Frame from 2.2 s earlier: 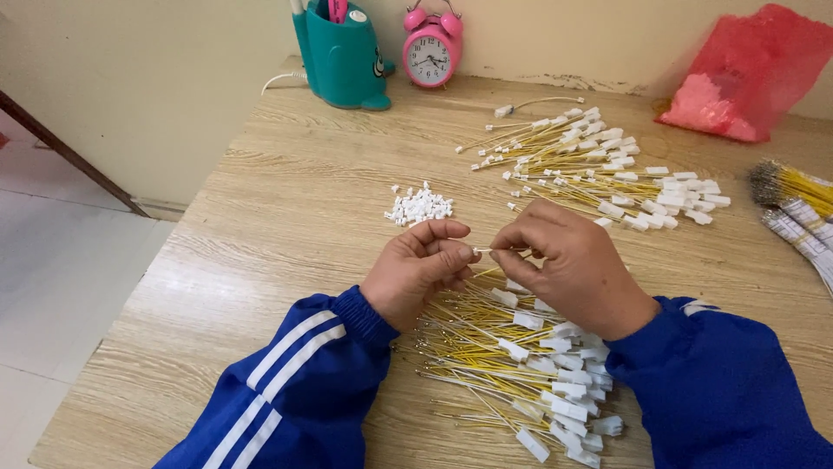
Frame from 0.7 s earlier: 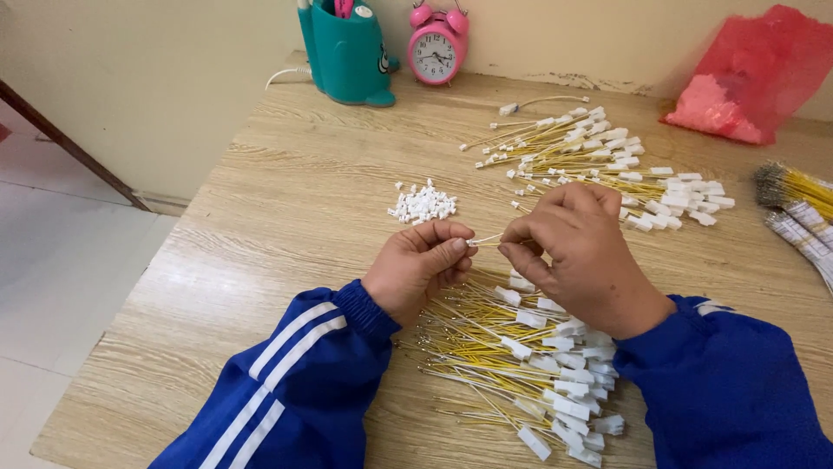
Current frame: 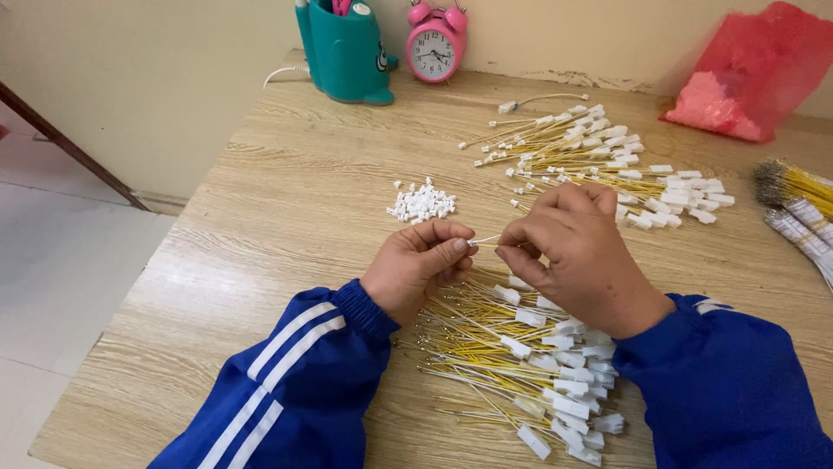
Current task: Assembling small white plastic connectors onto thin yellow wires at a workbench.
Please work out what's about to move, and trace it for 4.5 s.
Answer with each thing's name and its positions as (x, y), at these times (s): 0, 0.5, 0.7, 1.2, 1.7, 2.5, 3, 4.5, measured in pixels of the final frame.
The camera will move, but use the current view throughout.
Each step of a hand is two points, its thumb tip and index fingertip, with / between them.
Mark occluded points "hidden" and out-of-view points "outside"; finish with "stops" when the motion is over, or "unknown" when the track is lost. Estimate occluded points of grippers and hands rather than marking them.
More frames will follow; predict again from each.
yellow and white wire pair with white plug: (510, 238) (511, 243) (511, 243) (510, 245) (548, 230) (561, 231) stops
small white plastic connector: (470, 242) (472, 245) (472, 244) (475, 246) (501, 226) (510, 217) stops
yellow and white wire pair with white plug: hidden hidden hidden hidden (486, 271) (498, 274) (543, 226) (524, 227)
left hand: (465, 245)/(467, 237) (467, 248)/(468, 239) (467, 245)/(470, 239) (470, 246)/(474, 241) (448, 228)/(450, 209) (489, 289)/(486, 276) (482, 266)/(472, 253) (446, 230)/(451, 221)
right hand: (496, 243)/(508, 251) (496, 238)/(508, 254) (493, 239)/(506, 254) (492, 244)/(504, 256) (526, 226)/(529, 220) (516, 280)/(522, 272) (576, 241)/(573, 215) (571, 237)/(570, 222)

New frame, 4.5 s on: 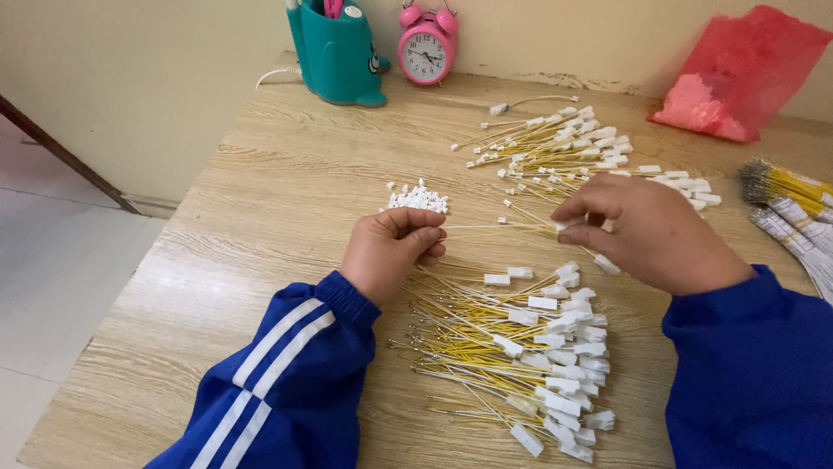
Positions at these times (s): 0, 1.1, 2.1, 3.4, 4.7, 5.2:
yellow and white wire pair with white plug: (514, 227) (490, 239) (498, 231) (517, 230) (520, 242) (523, 245)
small white plastic connector: hidden hidden hidden (469, 224) (479, 246) (481, 249)
left hand: (438, 230)/(442, 221) (377, 209)/(380, 198) (417, 220)/(414, 219) (464, 220)/(472, 211) (476, 249)/(476, 219) (474, 249)/(474, 223)
right hand: (561, 236)/(559, 221) (487, 242)/(486, 243) (495, 229)/(497, 237) (508, 230)/(508, 226) (514, 233)/(506, 233) (512, 233)/(505, 234)

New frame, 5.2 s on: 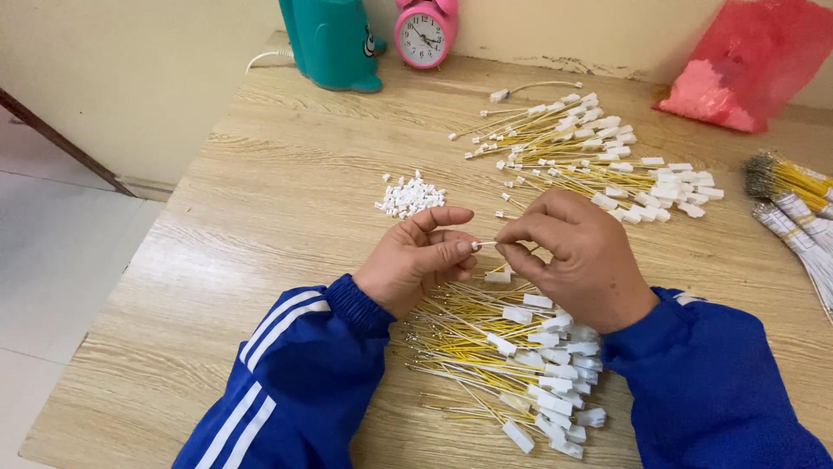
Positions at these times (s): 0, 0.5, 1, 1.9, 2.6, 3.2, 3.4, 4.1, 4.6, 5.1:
yellow and white wire pair with white plug: (517, 245) (518, 248) (510, 242) (512, 235) (512, 236) (514, 238) (514, 240) (508, 235) (542, 216) (530, 215)
small white plastic connector: (475, 246) (478, 250) (473, 242) (474, 246) (474, 248) (476, 250) (477, 253) (476, 245) (495, 215) (493, 213)
left hand: (467, 247)/(469, 219) (471, 255)/(468, 221) (466, 244)/(462, 214) (463, 251)/(466, 214) (464, 252)/(466, 216) (466, 255)/(469, 217) (467, 257)/(470, 218) (466, 251)/(462, 213) (459, 240)/(468, 219) (469, 269)/(477, 280)
right hand: (505, 235)/(498, 237) (504, 241)/(501, 243) (500, 244)/(487, 238) (501, 247)/(509, 249) (503, 245)/(510, 253) (509, 246)/(516, 254) (506, 248)/(518, 254) (495, 245)/(505, 248) (531, 221)/(532, 201) (518, 265)/(518, 253)

